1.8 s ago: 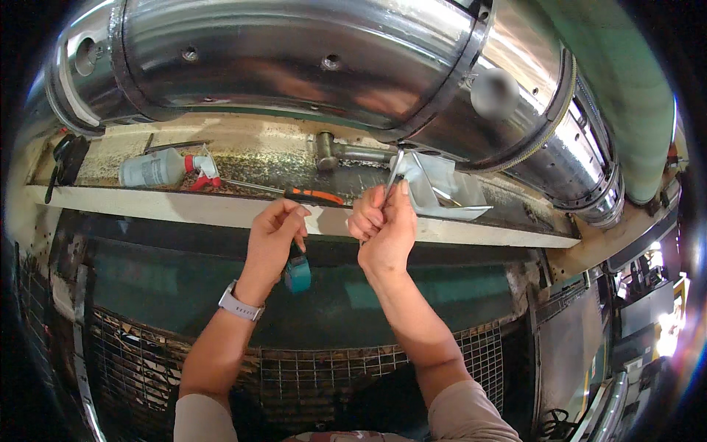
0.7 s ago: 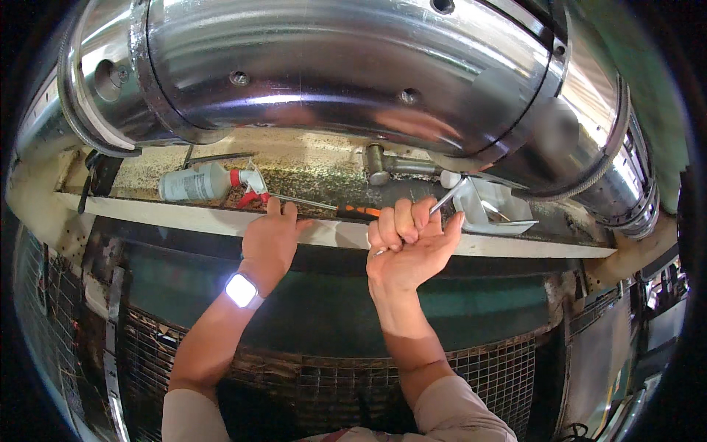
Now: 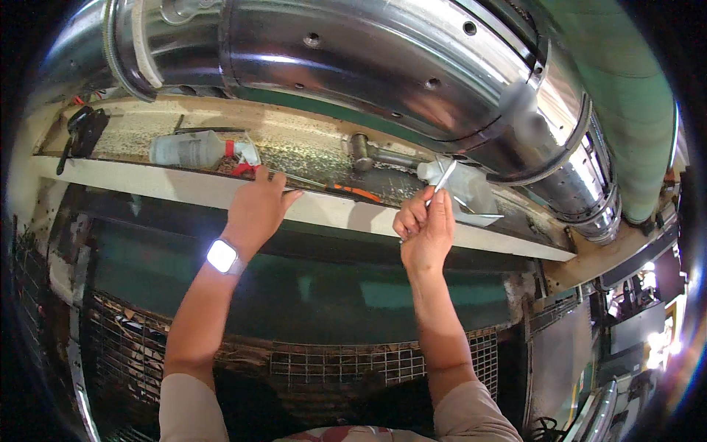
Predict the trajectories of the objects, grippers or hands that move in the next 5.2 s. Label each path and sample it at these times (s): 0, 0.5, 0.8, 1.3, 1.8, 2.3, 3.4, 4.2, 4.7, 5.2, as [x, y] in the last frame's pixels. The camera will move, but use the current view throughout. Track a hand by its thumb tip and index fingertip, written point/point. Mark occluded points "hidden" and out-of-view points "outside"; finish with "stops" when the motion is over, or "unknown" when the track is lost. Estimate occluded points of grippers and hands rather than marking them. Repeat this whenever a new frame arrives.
silver L-shaped hex key: [435, 191] [450, 190] [458, 181] [452, 181] [454, 185] [467, 194] [467, 194] [385, 176] [260, 96] [268, 75]
teal tape measure: hidden hidden hidden [424, 259] [419, 261] [409, 272] [428, 270] [308, 241] [210, 220] [208, 221]
left hand: [298, 194]/[276, 185] [294, 194]/[276, 183] [316, 201]/[302, 186] [460, 208]/[459, 218] [458, 215]/[457, 222] [441, 231]/[440, 231] [473, 225]/[464, 239] [321, 167]/[328, 174] [202, 140]/[210, 147] [193, 133]/[204, 134]
right hand: [444, 191]/[427, 199] [454, 192]/[442, 206] [460, 183]/[454, 201] [458, 184]/[446, 205] [459, 188]/[445, 207] [471, 200]/[463, 221] [477, 196]/[461, 210] [363, 181]/[368, 171] [251, 100]/[236, 84] [244, 92]/[246, 80]

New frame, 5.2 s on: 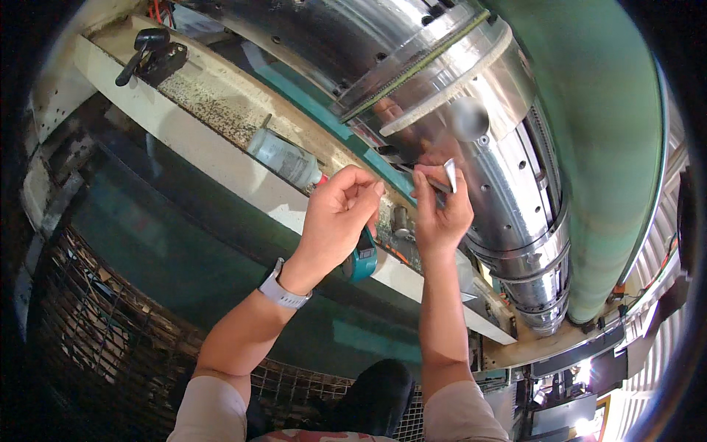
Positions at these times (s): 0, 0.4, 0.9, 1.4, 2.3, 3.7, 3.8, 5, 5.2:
silver L-shaped hex key: [443, 181] [436, 188] [429, 185] [436, 161] hidden [453, 191] [458, 197] [436, 198] [447, 210]
teal tape measure: [361, 257] [376, 256] [397, 253] [419, 250] hidden [411, 224] [409, 224] [400, 258] [399, 263]
left hand: [381, 188]/[382, 190] [435, 239]/[455, 194] [426, 216]/[448, 192] [436, 176]/[432, 172] [439, 205]/[434, 199] [420, 176]/[423, 169] [419, 175]/[419, 165] [407, 183]/[410, 170] [399, 202]/[400, 176]
right hand: [415, 175]/[426, 172] [400, 176]/[411, 169] [418, 188]/[420, 169] [412, 176]/[421, 177] [435, 204]/[440, 192] [475, 211]/[446, 190] [471, 215]/[440, 194] [437, 242]/[422, 198] [441, 244]/[433, 197]

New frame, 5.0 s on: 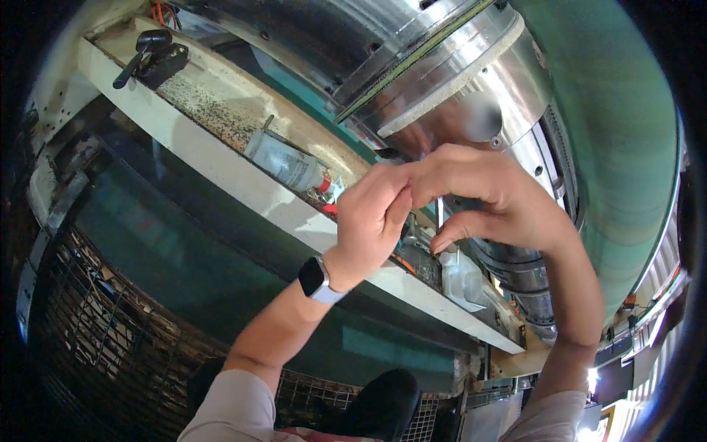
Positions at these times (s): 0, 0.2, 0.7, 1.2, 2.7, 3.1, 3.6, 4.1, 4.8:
silver L-shaped hex key: [440, 206] [452, 220] [472, 262] [429, 196] hidden hidden [393, 176] [360, 170] [356, 199]
teal tape measure: [400, 270] [398, 276] hidden hidden [334, 229] [368, 244] [390, 258] [338, 235] hidden
left hand: [409, 188]/[412, 174] [400, 209]/[402, 180] [424, 237]/[423, 187] [414, 216]/[412, 170] [335, 175]/[327, 159] [369, 191]/[359, 171] [401, 205]/[394, 181] [338, 170]/[342, 160] [297, 388]/[294, 373]
right hand: [439, 256]/[421, 207] [444, 258]/[436, 205] [458, 284]/[456, 233] [420, 216]/[425, 189] [294, 174]/[296, 160] [382, 187]/[362, 162] [403, 219]/[381, 190] [383, 181]/[364, 163] [369, 185]/[366, 165]

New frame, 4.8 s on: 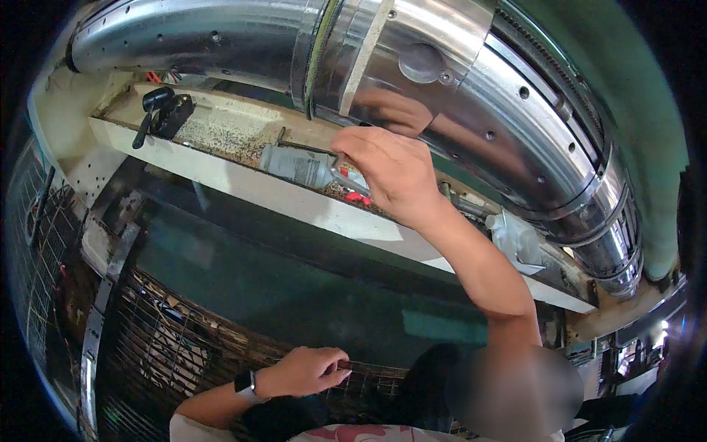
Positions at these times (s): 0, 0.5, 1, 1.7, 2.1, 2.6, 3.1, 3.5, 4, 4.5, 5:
silver L-shaped hex key: [346, 179] [386, 151] [420, 172] [419, 161] [397, 166] [348, 178] [359, 181] [406, 178] [410, 172] [429, 158] [401, 175]
left hand: [345, 374]/[344, 360] [336, 344]/[331, 335] [331, 205]/[318, 188] [340, 200]/[321, 185] [340, 199]/[321, 186] [334, 209]/[324, 202] [334, 201]/[322, 187] [342, 201]/[324, 189] stops
right hand: [357, 163]/[341, 146] [362, 145]/[355, 126] [419, 182]/[423, 180] [416, 168]/[418, 169] [401, 167]/[385, 182] [384, 149]/[343, 152] [358, 179]/[338, 187] [409, 181]/[400, 203] [411, 174]/[411, 196] [426, 161]/[439, 173] [396, 175]/[389, 200]

